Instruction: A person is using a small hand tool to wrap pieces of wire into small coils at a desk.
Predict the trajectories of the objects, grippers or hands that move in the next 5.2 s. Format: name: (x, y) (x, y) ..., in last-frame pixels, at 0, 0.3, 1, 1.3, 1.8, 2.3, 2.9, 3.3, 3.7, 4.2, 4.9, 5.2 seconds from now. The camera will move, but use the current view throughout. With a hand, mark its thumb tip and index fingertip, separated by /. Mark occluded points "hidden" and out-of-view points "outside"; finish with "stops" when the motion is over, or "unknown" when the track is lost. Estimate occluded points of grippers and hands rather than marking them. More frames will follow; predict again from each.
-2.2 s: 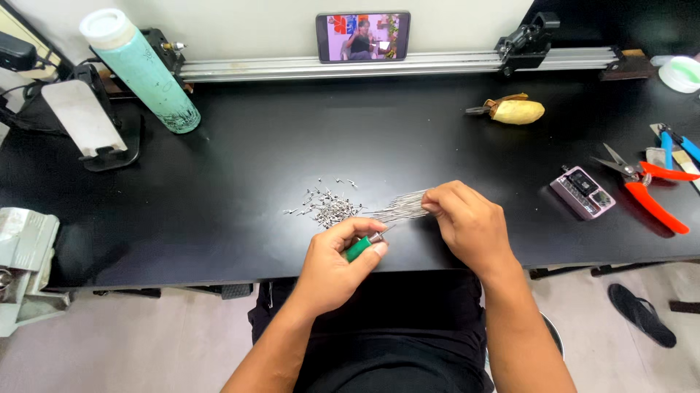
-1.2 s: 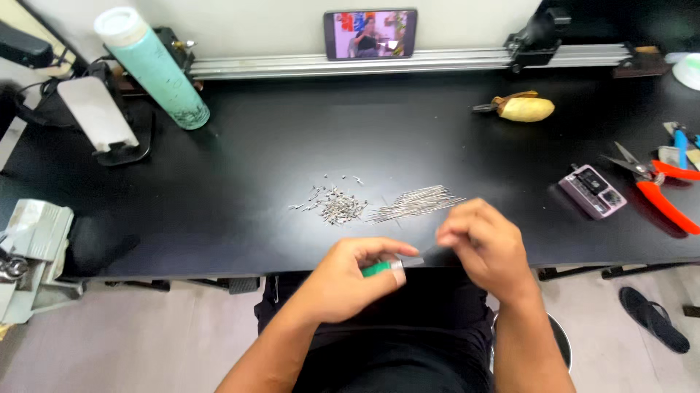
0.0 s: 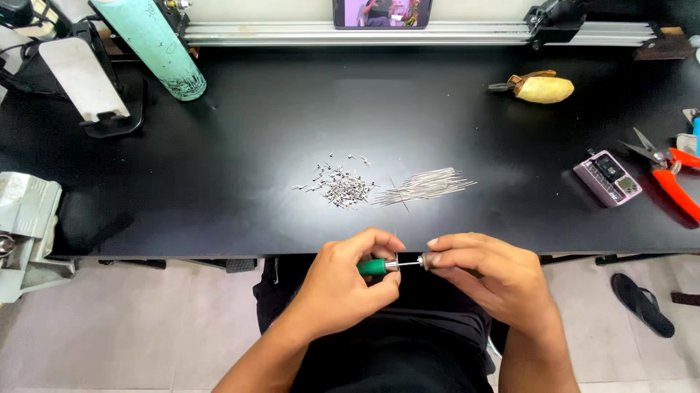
green-handled coiling tool with thin metal rod: (378, 266) (383, 279) (385, 283) (385, 287) (382, 283) (316, 220) (359, 264) (386, 282) (382, 278) (378, 275) (385, 284) (387, 281)
green-handled winding tool with round metal head: (430, 261) (416, 279) (419, 282) (414, 286) (414, 282) (459, 218) (454, 229) (450, 237) (446, 246) (418, 271) (413, 283) (413, 275)
short silver wire: (396, 255) (404, 271) (403, 269) (398, 295) (400, 281) hidden hidden hidden hidden hidden hidden hidden
short silver wire: hidden hidden hidden hidden hidden hidden hidden (419, 269) (407, 252) (395, 252) (399, 295) (396, 287)
left hand: (393, 276)/(400, 254) (398, 284)/(407, 265) (391, 285)/(407, 251) (387, 287)/(400, 276) (388, 288)/(407, 256) (341, 224)/(326, 180) (377, 258)/(382, 245) (404, 284)/(415, 273) (402, 287)/(411, 273) (390, 282)/(397, 262) (385, 285)/(397, 278) (384, 282)/(397, 271)
right hand: (438, 270)/(437, 263) (439, 295)/(430, 302) (420, 291)/(416, 277) (419, 307)/(412, 281) (415, 286)/(413, 273) (436, 225)/(430, 197) (439, 189)/(437, 192) (431, 241)/(433, 254) (438, 254)/(422, 235) (435, 277)/(425, 277) (420, 292)/(410, 282) (428, 265)/(419, 267)

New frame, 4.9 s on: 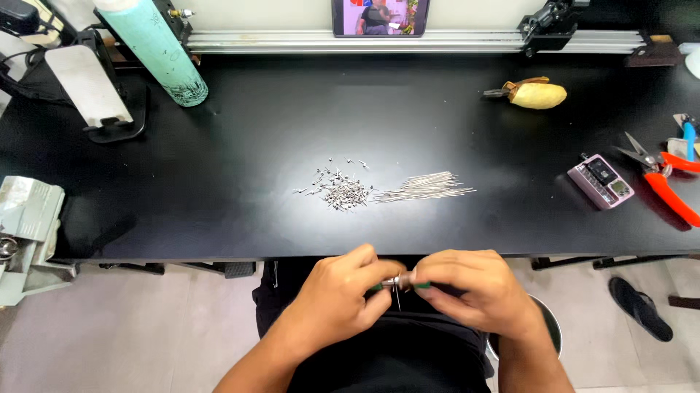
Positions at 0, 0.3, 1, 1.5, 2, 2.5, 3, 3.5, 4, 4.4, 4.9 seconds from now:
green-handled coiling tool with thin metal rod: (383, 284) (385, 281) (383, 282) (321, 215) (351, 254) (388, 284) (377, 266) (383, 278) stops
green-handled winding tool with round metal head: (411, 283) (411, 275) (415, 282) (520, 198) (493, 218) (464, 240) (433, 263) (416, 276) stops
short silver wire: hidden hidden hidden hidden hidden (418, 276) (389, 239) (404, 275) (402, 296) (400, 290) (405, 279)
left hand: (383, 285)/(395, 278) (382, 282)/(395, 271) (383, 285)/(399, 253) (349, 222)/(334, 174) (374, 249)/(373, 223) (408, 290)/(419, 270) (392, 276)/(396, 256) (396, 288)/(407, 273) (392, 281)/(403, 273) (388, 284)/(403, 276) (393, 288)/(411, 249)
right hand: (418, 291)/(408, 282) (425, 264)/(416, 267) (423, 260)/(423, 294) (500, 200)/(490, 176) (471, 186)/(466, 190) (433, 247)/(433, 258) (434, 273)/(428, 252) (433, 288)/(422, 286) (422, 287)/(412, 281) (421, 299)/(418, 282) (418, 276)/(415, 278)

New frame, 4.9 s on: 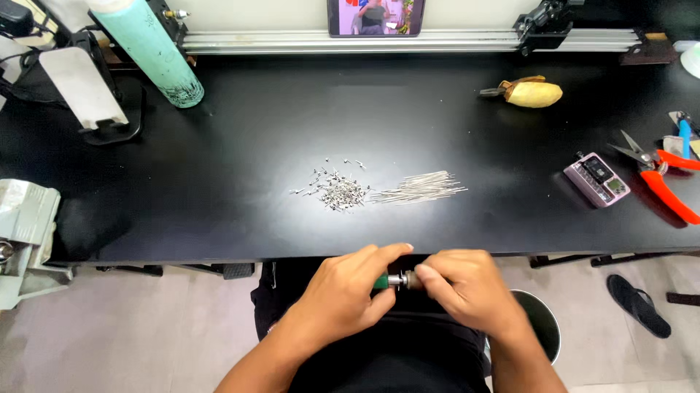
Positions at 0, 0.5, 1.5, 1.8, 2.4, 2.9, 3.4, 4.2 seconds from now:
green-handled coiling tool with thin metal rod: (384, 281) (345, 230) (384, 285) (376, 275) (374, 277) (385, 282) stops
green-handled winding tool with round metal head: (415, 279) (475, 205) (446, 243) (437, 256) (424, 268) (417, 281) stops
short silver wire: hidden hidden (418, 269) (396, 262) (392, 253) (405, 268) (400, 268) (401, 277)
left hand: (390, 288)/(408, 250) (365, 243)/(360, 188) (406, 290)/(416, 277) (392, 285)/(401, 266) (389, 282)/(396, 262) (399, 299)/(395, 268) (386, 281)/(404, 245) (390, 284)/(410, 256)
right hand: (415, 276)/(412, 278) (453, 222)/(450, 189) (430, 248)/(428, 257) (444, 260)/(421, 237) (442, 275)/(427, 283) (419, 290)/(419, 274) (418, 277)/(412, 273) (417, 284)/(412, 272)

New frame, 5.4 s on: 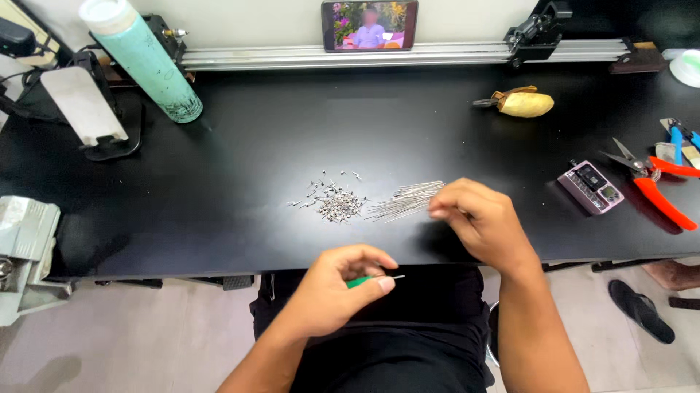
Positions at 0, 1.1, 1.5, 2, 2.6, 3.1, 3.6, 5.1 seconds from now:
green-handled coiling tool with thin metal rod: (363, 282) (377, 302) (376, 297) (369, 279) (375, 288) (375, 287) (376, 291) (353, 269)
green-handled winding tool with round metal head: hidden hidden (446, 264) (430, 274) (410, 286) (405, 284) (407, 291) hidden
short silver wire: hidden (409, 296) (408, 276) (387, 270) (398, 311) (391, 300) (392, 291) hidden
left hand: (389, 281)/(392, 268) (400, 309)/(406, 302) (396, 306)/(406, 300) (381, 286)/(385, 269) (385, 301)/(391, 281) (381, 291)/(397, 274) (378, 290)/(396, 258) (376, 262)/(380, 252)
right hand: (437, 203)/(433, 210) (414, 279)/(417, 282) (417, 280)/(415, 269) (423, 284)/(425, 265) (415, 299)/(412, 282) (410, 296)/(403, 289) (417, 276)/(410, 295) (435, 197)/(430, 200)

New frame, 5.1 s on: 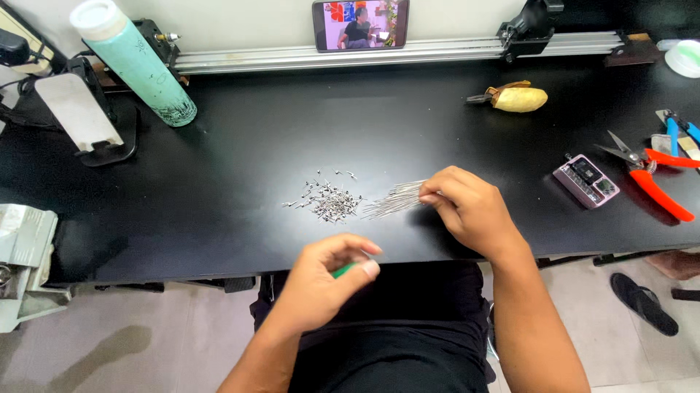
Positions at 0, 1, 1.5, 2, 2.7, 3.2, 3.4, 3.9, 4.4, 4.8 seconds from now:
green-handled coiling tool with thin metal rod: (348, 270) (372, 295) (365, 280) (370, 289) (372, 292) (378, 289) (371, 291) (361, 271) (318, 250) (377, 289)
green-handled winding tool with round metal head: hidden hidden (424, 271) (403, 288) (406, 290) (404, 285) (403, 288) (439, 246) (441, 256) (443, 265)
short silver wire: hidden (401, 291) (383, 269) (390, 286) (387, 282) (388, 289) (387, 292) hidden hidden hidden
left hand: (371, 261)/(375, 252) (392, 299)/(397, 287) (378, 290)/(387, 273) (384, 298)/(397, 284) (377, 292)/(390, 255) (373, 291)/(390, 277) (380, 292)/(395, 283) (378, 286)/(377, 225) (348, 242)/(339, 216) (390, 286)/(397, 276)
right hand: (430, 195)/(424, 199) (408, 274)/(402, 270) (422, 281)/(407, 253) (419, 299)/(411, 304) (414, 274)/(425, 300) (414, 268)/(426, 297) (402, 299)/(395, 289) (429, 260)/(418, 237) (428, 196)/(428, 196) (431, 226)/(429, 238)

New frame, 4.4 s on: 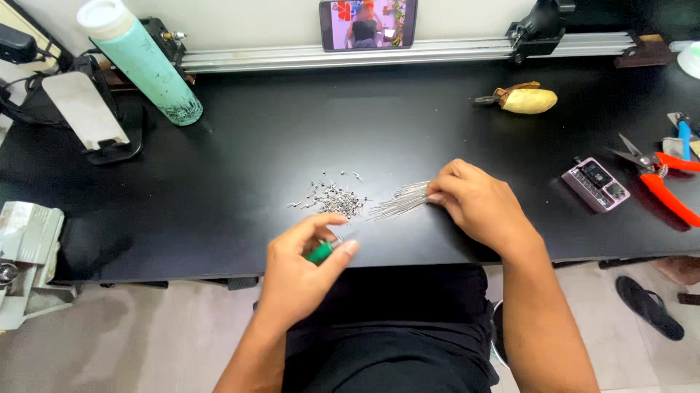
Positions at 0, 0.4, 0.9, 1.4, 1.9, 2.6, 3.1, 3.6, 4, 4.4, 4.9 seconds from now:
green-handled coiling tool with thin metal rod: (322, 252) (380, 292) (379, 300) (372, 285) (381, 295) (378, 297) (376, 294) (375, 291) (324, 232) (314, 225) (332, 233)
green-handled winding tool with round metal head: (446, 260) (448, 269) (451, 282) (420, 280) (415, 293) (406, 296) (410, 291) (413, 285) (475, 211) hidden hidden
short silver wire: hidden hidden (407, 298) (385, 256) (399, 284) (391, 305) (394, 293) (394, 287) hidden hidden hidden
left hand: (352, 244)/(343, 218) (393, 289)/(401, 279) (406, 309)/(412, 301) (386, 293)/(389, 274) (389, 303)/(390, 271) (378, 296)/(390, 288) (385, 301)/(399, 276) (381, 297)/(393, 250) (351, 235)/(337, 198) (344, 225)/(328, 197) (361, 238)/(357, 214)
right hand: (433, 198)/(433, 198) (436, 229)/(434, 241) (414, 288)/(429, 294) (427, 290)/(424, 280) (425, 273)/(431, 308) (411, 315)/(404, 295) (409, 301)/(403, 287) (416, 288)/(404, 280) (453, 220)/(443, 195) (435, 201)/(435, 199) (427, 204)/(429, 200)

